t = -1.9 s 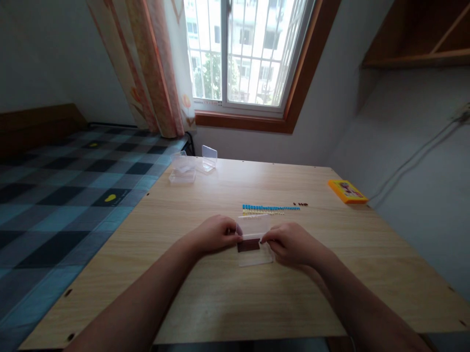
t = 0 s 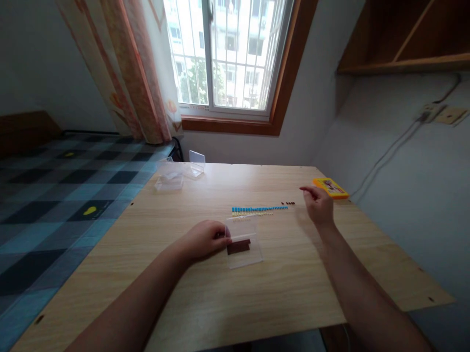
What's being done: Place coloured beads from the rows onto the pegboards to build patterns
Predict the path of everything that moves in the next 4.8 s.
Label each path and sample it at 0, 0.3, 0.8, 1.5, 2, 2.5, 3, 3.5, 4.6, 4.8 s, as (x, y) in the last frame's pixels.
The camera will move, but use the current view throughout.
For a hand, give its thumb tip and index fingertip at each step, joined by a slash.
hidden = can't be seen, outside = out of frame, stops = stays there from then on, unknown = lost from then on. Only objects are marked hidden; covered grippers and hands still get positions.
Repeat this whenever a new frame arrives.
small brown bead: (294, 203) (294, 203) (294, 203) (291, 201) (291, 201) (296, 199) hidden hidden (248, 255) (250, 258)
small brown bead: (292, 203) (292, 203) (292, 203) (290, 202) (289, 202) (278, 217) (264, 236) (244, 262) stops
left hand: (230, 241)/(228, 246) (229, 237)/(228, 241) (230, 227)/(228, 237) (229, 227)/(227, 237) (230, 227)/(228, 237) (230, 228)/(228, 238) (230, 233)/(230, 239) (230, 237)/(231, 240) stops
right hand: (305, 192)/(298, 190) (299, 199)/(294, 194) (294, 203)/(293, 199) (292, 202)/(291, 201) (292, 202)/(289, 202) (297, 199)/(294, 199) (253, 249)/(250, 254) (247, 255)/(247, 263) (254, 257)/(250, 261) (255, 253)/(252, 256)

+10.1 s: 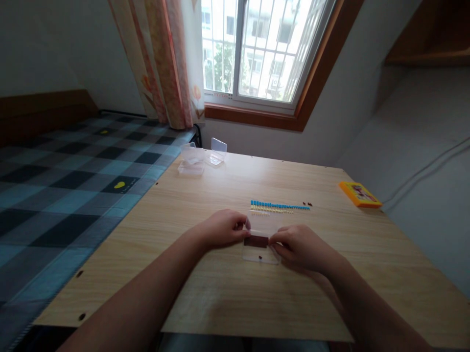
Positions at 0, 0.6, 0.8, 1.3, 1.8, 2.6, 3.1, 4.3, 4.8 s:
right hand: (276, 245)/(274, 253) (278, 248)/(277, 258) (278, 248)/(277, 256) (277, 247)/(278, 255) (278, 261)/(260, 265) (270, 255)/(265, 266) (273, 254)/(268, 263) (269, 250)/(265, 256) (271, 251)/(266, 259)

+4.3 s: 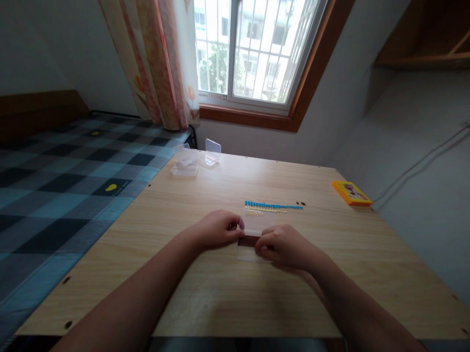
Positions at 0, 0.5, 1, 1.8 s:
left hand: (241, 234)/(241, 234) (240, 234)/(241, 235) (242, 233)/(240, 234) (244, 220)/(253, 202)

